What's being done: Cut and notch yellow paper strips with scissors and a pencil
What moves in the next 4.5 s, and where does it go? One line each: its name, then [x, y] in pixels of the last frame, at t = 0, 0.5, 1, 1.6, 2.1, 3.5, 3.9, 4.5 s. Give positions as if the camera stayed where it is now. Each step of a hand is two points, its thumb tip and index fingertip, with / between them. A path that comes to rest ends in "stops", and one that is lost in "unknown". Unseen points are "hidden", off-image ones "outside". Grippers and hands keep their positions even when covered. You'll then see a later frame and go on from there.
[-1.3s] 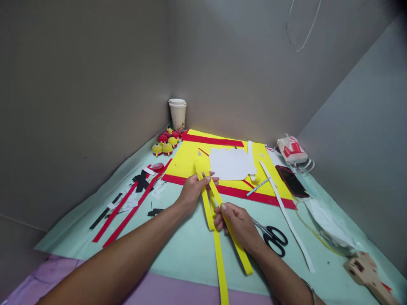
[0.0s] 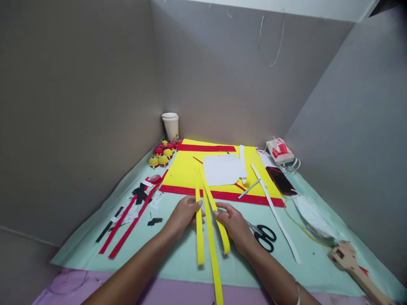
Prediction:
bunch of yellow paper strips: [209, 220] [210, 230] [192, 226] [192, 226] [192, 226] [192, 226] [192, 226] [190, 229]
wide white-backed yellow paper strip: [242, 160] [242, 160] [241, 159] [249, 161] [227, 247] hidden [223, 254] [223, 254]
left hand: [204, 200]/[202, 200] [204, 222]/[217, 209] [211, 227]/[217, 213] [214, 233]/[217, 214] [196, 224]/[203, 211] [212, 226]/[211, 209] [212, 229]/[212, 212] [190, 216]/[196, 205]
right hand: [214, 210]/[213, 207] [212, 225]/[209, 215] [248, 177]/[250, 175] [269, 166]/[272, 170] outside unknown

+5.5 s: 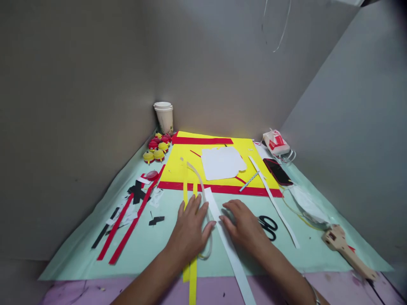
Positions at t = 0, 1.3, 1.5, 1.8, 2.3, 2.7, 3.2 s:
bunch of yellow paper strips: [193, 220] [176, 205] [175, 203] [175, 199] [186, 178] [215, 125] [214, 145]
left hand: [211, 222]/[208, 205] [182, 190]/[172, 186] [177, 192]/[172, 186] [175, 193]/[173, 185] [189, 165]/[189, 164] [214, 135]/[210, 131] [215, 142]/[213, 138]
right hand: [224, 216]/[221, 208] [216, 229]/[212, 220] stops

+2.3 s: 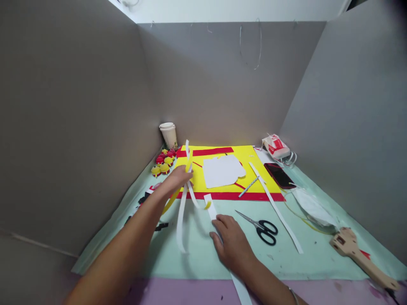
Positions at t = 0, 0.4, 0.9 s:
bunch of yellow paper strips: [187, 186] [211, 137] [214, 154]
left hand: [190, 175]/[190, 173] [212, 146]/[209, 142] [215, 151]/[213, 148]

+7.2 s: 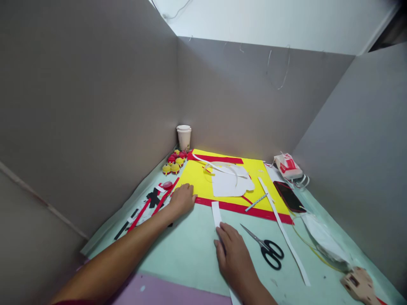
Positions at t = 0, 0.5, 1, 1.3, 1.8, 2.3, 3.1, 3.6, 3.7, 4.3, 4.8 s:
left hand: [196, 194]/[193, 191] [196, 193]/[193, 191] [195, 192]/[193, 188] [196, 192]/[192, 187] [196, 191]/[193, 187] [195, 193]/[192, 188] [196, 194]/[193, 190] [195, 195]/[193, 191] [195, 196]/[192, 191] [198, 193]/[200, 187] [212, 209]/[213, 203]

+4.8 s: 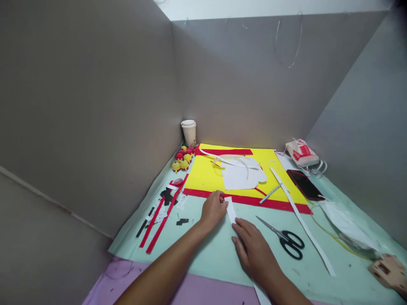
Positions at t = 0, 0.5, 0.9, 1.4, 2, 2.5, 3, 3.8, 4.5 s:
narrow white-backed yellow paper strip: [298, 215] [298, 215] [298, 215] [298, 215] [296, 209] [303, 204] [281, 239] [250, 252] [249, 251]
left hand: [225, 203]/[225, 197] [226, 199]/[227, 201] [226, 193]/[226, 199] [221, 191]/[220, 193] [221, 209]/[224, 201] [224, 216]/[226, 207] [226, 219]/[227, 210] stops
right hand: [237, 239]/[232, 226] [237, 237]/[232, 225] [242, 229]/[238, 217] [243, 228]/[238, 218] [294, 212]/[294, 209] [308, 209]/[305, 199] [284, 240]/[277, 229] [237, 235]/[232, 219] [241, 240]/[229, 232]

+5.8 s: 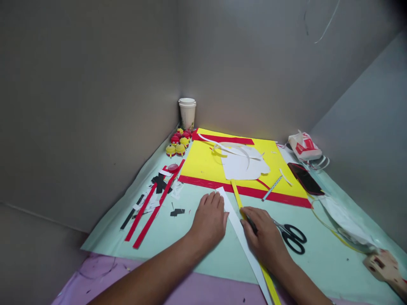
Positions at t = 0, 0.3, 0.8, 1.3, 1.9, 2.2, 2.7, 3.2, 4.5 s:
narrow white-backed yellow paper strip: [252, 240] [252, 238] [260, 237] [257, 241] [245, 245] [255, 254] [254, 257] [250, 252] [253, 255]
right hand: [246, 221]/[240, 211] [242, 209]/[239, 198] [239, 205]/[238, 203] [237, 203]/[237, 203] [231, 209]/[229, 201] [230, 211]/[228, 199] [231, 212]/[227, 201] [231, 212]/[227, 207] [230, 216]/[222, 203]

